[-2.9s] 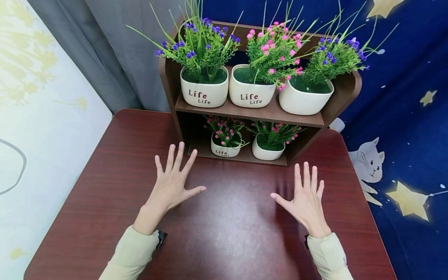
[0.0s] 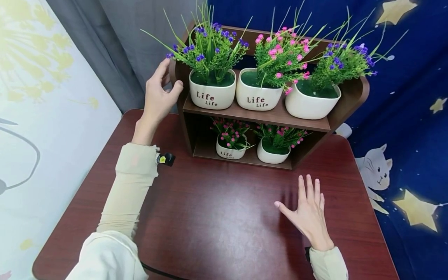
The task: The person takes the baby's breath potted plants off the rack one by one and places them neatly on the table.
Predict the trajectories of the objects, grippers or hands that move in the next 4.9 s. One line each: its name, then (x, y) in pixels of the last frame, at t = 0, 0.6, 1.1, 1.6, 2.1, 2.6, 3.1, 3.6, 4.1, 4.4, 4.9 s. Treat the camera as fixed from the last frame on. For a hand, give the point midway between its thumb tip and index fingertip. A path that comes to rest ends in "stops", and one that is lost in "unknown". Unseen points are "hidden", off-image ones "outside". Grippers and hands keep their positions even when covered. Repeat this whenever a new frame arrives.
right hand: (285, 190) (270, 174) (268, 164) (254, 148) (234, 128) (215, 107) (211, 98) (207, 90) (208, 84) (207, 83) (203, 89)

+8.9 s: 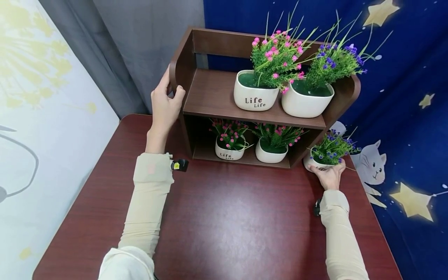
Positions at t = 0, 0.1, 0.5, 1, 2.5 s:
right hand: (323, 163) (323, 163) (334, 164) (392, 162) (256, 92)

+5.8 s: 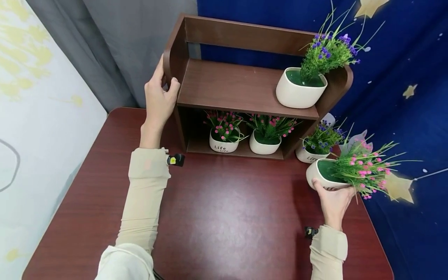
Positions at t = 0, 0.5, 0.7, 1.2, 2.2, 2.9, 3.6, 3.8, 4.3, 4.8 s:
pink flowers in white pot with Life lettering: (332, 172) (325, 177) stops
right hand: (331, 177) (323, 181) (320, 183) (313, 189) (323, 186) (376, 181) (346, 125) (330, 112) (305, 103) (301, 91)

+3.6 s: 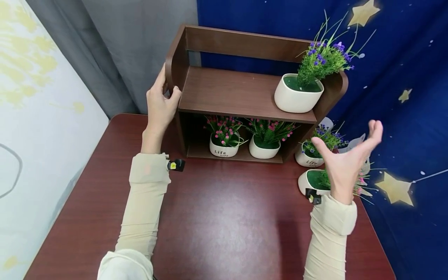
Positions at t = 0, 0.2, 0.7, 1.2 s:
right hand: (342, 128) (326, 116) (302, 107) (298, 96)

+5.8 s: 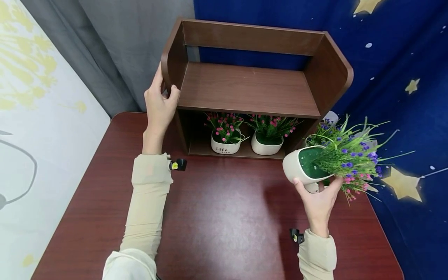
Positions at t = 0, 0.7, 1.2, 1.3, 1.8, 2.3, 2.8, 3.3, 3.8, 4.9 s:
purple flowers in plain white pot: (312, 163) (293, 168) (290, 171) stops
right hand: (310, 171) (293, 176) (290, 177) (290, 177) (288, 180) (290, 180) (313, 175) (311, 163) (263, 158) (232, 149)

